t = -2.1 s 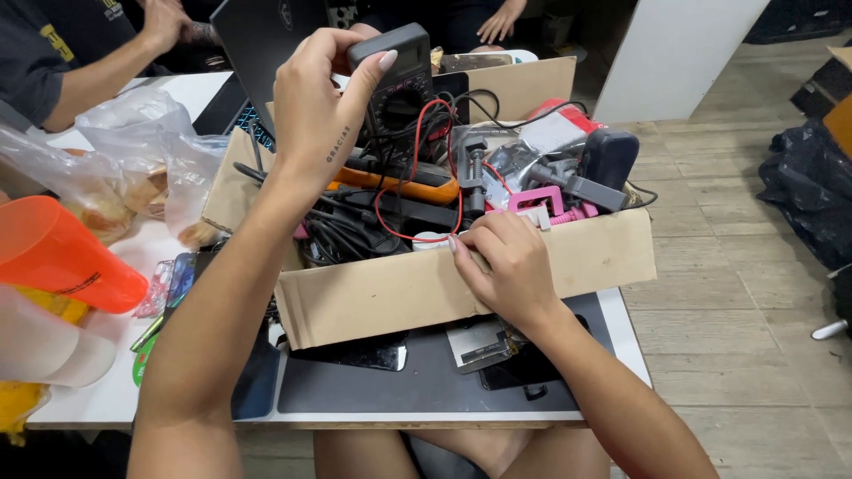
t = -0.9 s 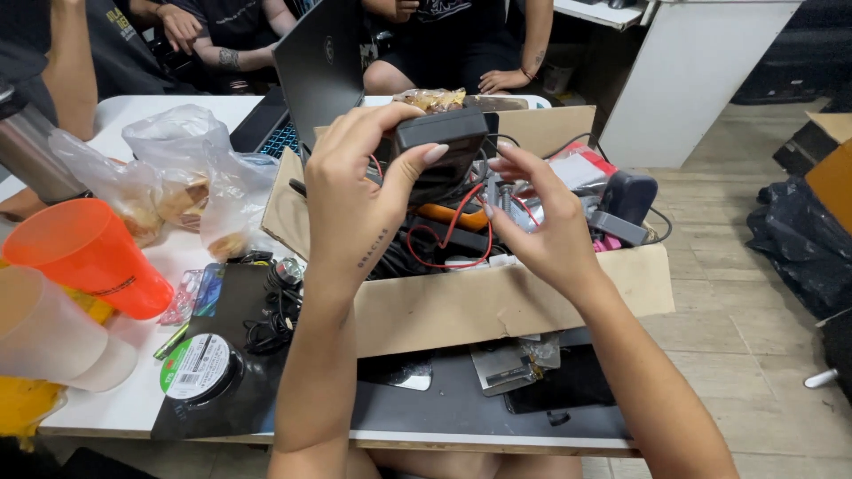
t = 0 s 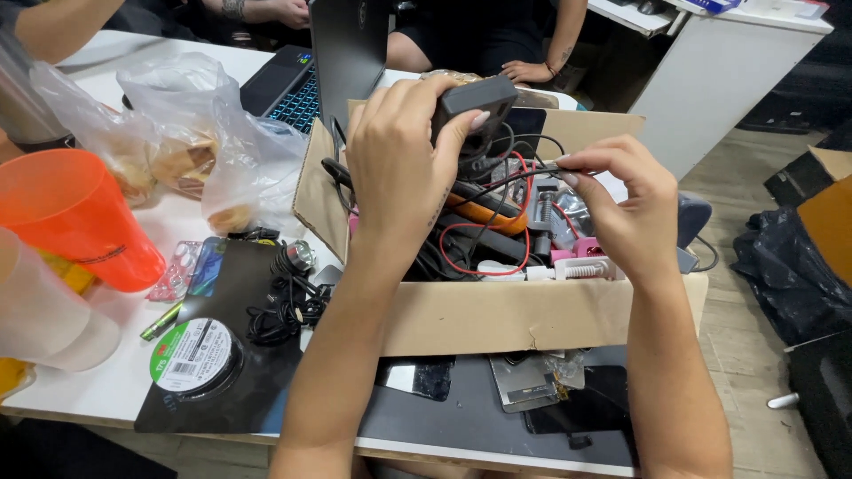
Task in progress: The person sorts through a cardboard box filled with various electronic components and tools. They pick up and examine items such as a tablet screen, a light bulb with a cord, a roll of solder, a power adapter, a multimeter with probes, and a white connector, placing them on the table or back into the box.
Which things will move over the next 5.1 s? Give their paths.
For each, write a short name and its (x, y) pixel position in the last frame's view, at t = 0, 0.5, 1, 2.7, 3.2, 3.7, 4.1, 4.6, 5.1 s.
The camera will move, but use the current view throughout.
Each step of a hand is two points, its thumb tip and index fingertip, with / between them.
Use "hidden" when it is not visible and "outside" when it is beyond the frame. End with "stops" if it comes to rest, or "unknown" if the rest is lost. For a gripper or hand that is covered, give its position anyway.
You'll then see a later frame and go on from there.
black digital multimeter: (474, 122) (417, 85) (533, 148) (362, 108) (277, 110) (196, 111) (323, 97) (436, 176) (411, 183)
red and black test leads: (513, 200) (502, 206) (521, 264) hidden (629, 156) (565, 143) (609, 162) (668, 241) (636, 249)
black and grey cylindrical microscope: hidden (447, 158) (447, 158) (447, 158) (447, 158) (447, 158) (461, 210) hidden hidden
left hand: (475, 114)/(461, 84) (405, 58)/(370, 33) (517, 216)/(504, 139) (398, 106)/(308, 70) unknown
right hand: (569, 172)/(562, 166) (583, 226)/(565, 224) (527, 221)/(538, 239) unknown

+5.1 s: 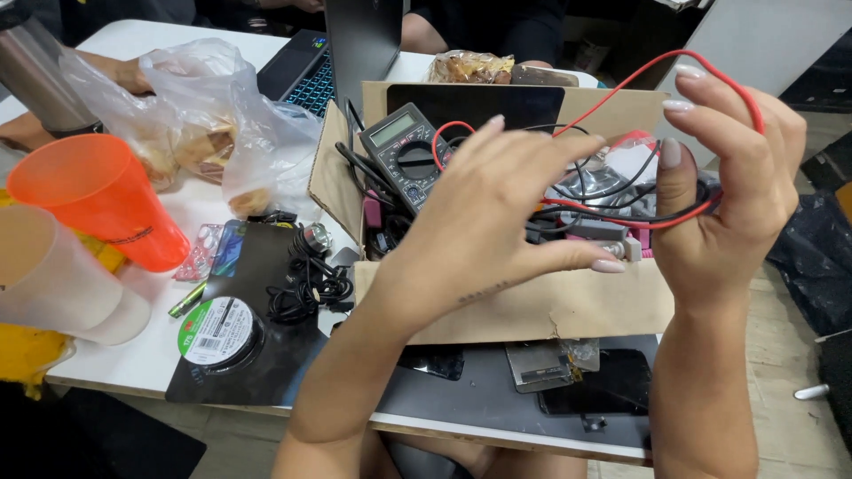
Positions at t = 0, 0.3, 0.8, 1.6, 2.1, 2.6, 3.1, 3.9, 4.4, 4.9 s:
red and black test leads: (639, 217) (623, 162) (501, 122) (714, 226) (611, 278) (590, 257) (578, 246) (675, 180) (678, 180) (686, 156)
black and grey cylindrical microscope: hidden hidden (484, 211) (484, 211) (511, 193) (554, 164) (555, 172) (744, 177) (768, 181) (757, 181)
left hand: (617, 271)/(605, 144) (557, 159)/(577, 163) (417, 89)/(429, 94) (499, 210)/(494, 173) (504, 216)/(500, 214) (548, 200)/(553, 161) (520, 193)/(549, 146) (554, 204)/(552, 184) (574, 229)/(543, 222) (541, 200)/(537, 190)
right hand: (675, 143)/(674, 113) (713, 119)/(705, 102) (611, 130)/(600, 147) (830, 107)/(766, 112) (644, 158)/(624, 154) (659, 166)/(670, 78) (628, 206)/(609, 142) (805, 124)/(804, 114) (833, 127)/(849, 130) (793, 121)/(814, 122)

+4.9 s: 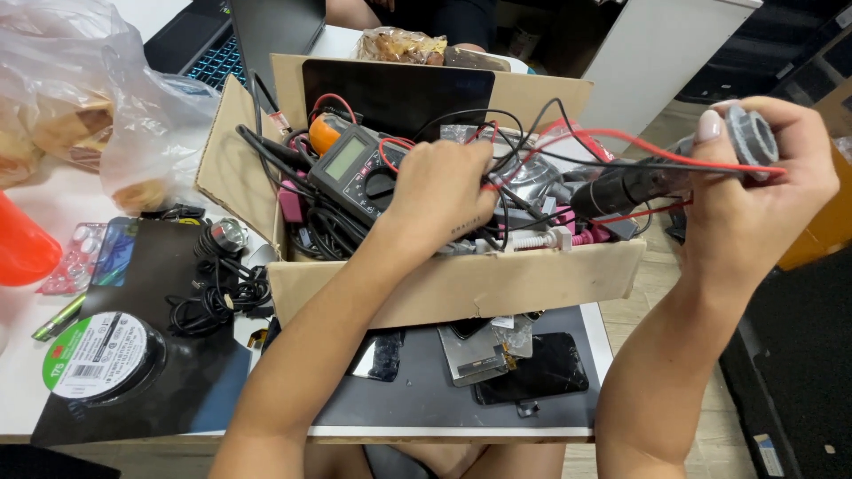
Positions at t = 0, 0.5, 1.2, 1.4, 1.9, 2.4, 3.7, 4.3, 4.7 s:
black digital multimeter: (359, 176) (303, 146) (342, 187) (339, 189) (337, 184) (362, 188) (354, 187) (281, 90) (426, 120)
red and black test leads: (612, 146) (522, 174) (420, 197) (393, 191) (336, 132) (398, 117) (483, 276) (445, 285) (462, 310)
black and grey cylindrical microscope: (672, 170) (612, 139) (579, 146) (553, 183) (564, 160) (580, 150) (540, 181) (529, 179) (532, 178)
orange multimeter: (328, 133) (328, 133) (388, 151) (374, 147) (390, 158) (410, 162) (297, 141) stops
left hand: (476, 190)/(471, 180) (422, 55)/(389, 109) (263, 30)/(244, 83) (236, 31)/(244, 123) (203, 13)/(186, 72) outside/(225, 8) (338, 154)/(290, 119) (333, 89)/(264, 72) (441, 101)/(406, 91)
right hand: (709, 113)/(726, 115) (643, 117)/(680, 104) (625, 137)/(662, 100) (580, 197)/(600, 151) (635, 188)/(643, 133) (649, 128)/(642, 104) (547, 179)/(559, 117) (541, 200)/(539, 132) (526, 193)/(526, 167)

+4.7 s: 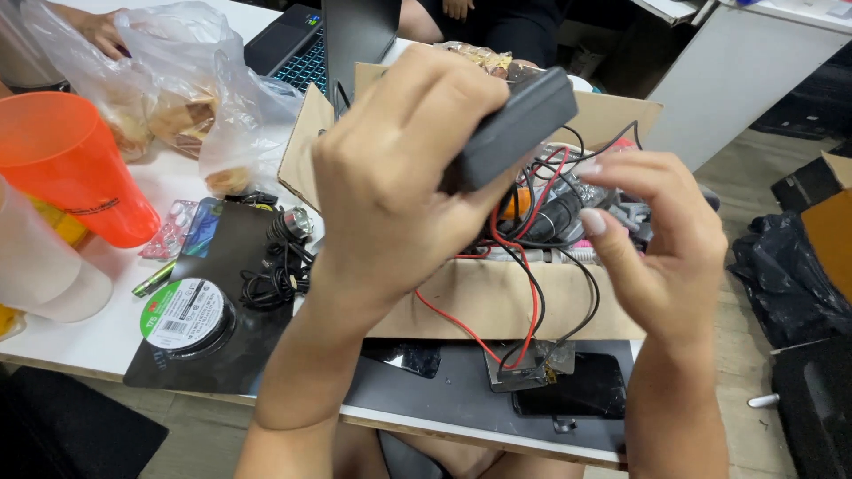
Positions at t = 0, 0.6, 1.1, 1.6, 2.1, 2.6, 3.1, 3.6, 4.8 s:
black digital multimeter: (513, 130) (455, 158) (464, 169) (483, 134) (487, 137) (507, 156) (496, 157) (503, 163) (516, 122)
red and black test leads: (526, 299) (485, 307) (488, 314) (488, 317) (486, 316) (483, 324) (473, 326) (483, 336) (510, 301)
left hand: (526, 115)/(500, 105) (496, 116)/(437, 119) (503, 90)/(444, 110) (544, 100)/(525, 104) (562, 117)/(526, 70) (561, 148)/(536, 114) (548, 138)/(519, 127) (550, 144)/(526, 140) (580, 113)/(561, 29)
right hand: (589, 205)/(590, 181) (488, 223)/(505, 176) (478, 249)/(505, 231) (513, 209)/(521, 222) (533, 193)/(530, 216) (522, 210)/(542, 250) (529, 202)/(548, 256) (539, 214)/(549, 262) (516, 193)/(551, 232)

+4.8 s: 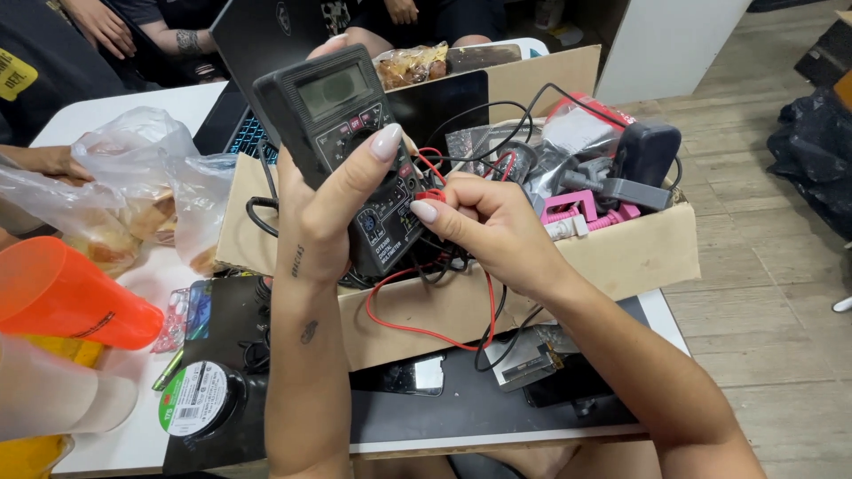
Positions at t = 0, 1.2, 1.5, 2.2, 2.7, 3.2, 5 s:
black digital multimeter: (349, 157) (359, 155) (366, 156) (359, 164) (353, 158) (412, 165) hidden
red and black test leads: (446, 313) (446, 314) (448, 315) (448, 323) (440, 316) (474, 324) hidden
left hand: (393, 133)/(366, 49) (415, 137)/(391, 128) (422, 144)/(403, 100) (419, 156)/(391, 103) (383, 133)/(378, 95) (421, 231)/(409, 60) (417, 170)/(453, 138)
right hand: (420, 205)/(470, 231) (444, 195)/(465, 246) (440, 198)/(478, 234) (447, 196)/(478, 246) (430, 195)/(430, 252) (461, 247)/(441, 190) unknown

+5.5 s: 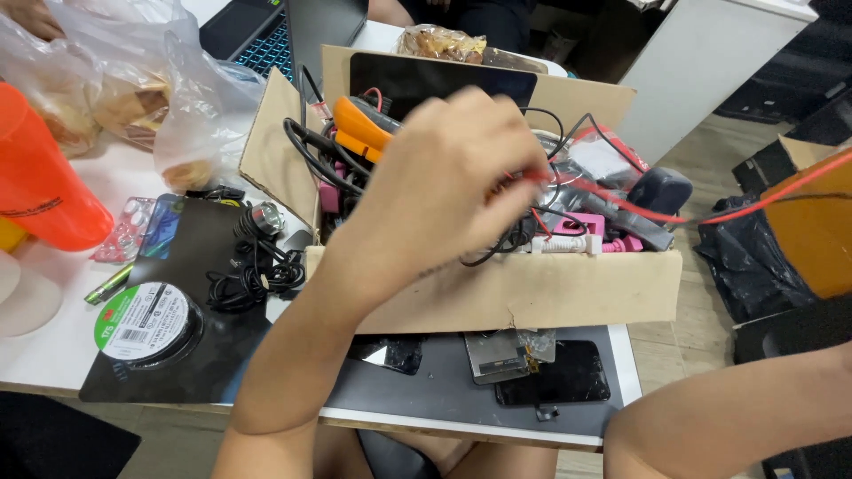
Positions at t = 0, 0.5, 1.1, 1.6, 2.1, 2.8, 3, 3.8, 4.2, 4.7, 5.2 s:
black digital multimeter: hidden hidden (685, 159) (647, 167) outside hidden hidden outside (714, 88) (603, 49) (681, 66)
red and black test leads: (639, 210) (550, 142) (505, 240) (511, 274) (692, 247) (737, 276) (781, 247) (689, 273) (597, 313) (542, 287) (522, 324)
left hand: (531, 178)/(526, 180) (373, 24)/(369, 134) (509, 130)/(605, 86) (541, 141)/(615, 61) (604, 274)/(623, 233) (597, 278)/(622, 275) (597, 259)/(596, 247) (613, 228)/(604, 165) (619, 202)/(642, 147) (525, 79)/(528, 101) (547, 131)/(544, 74)

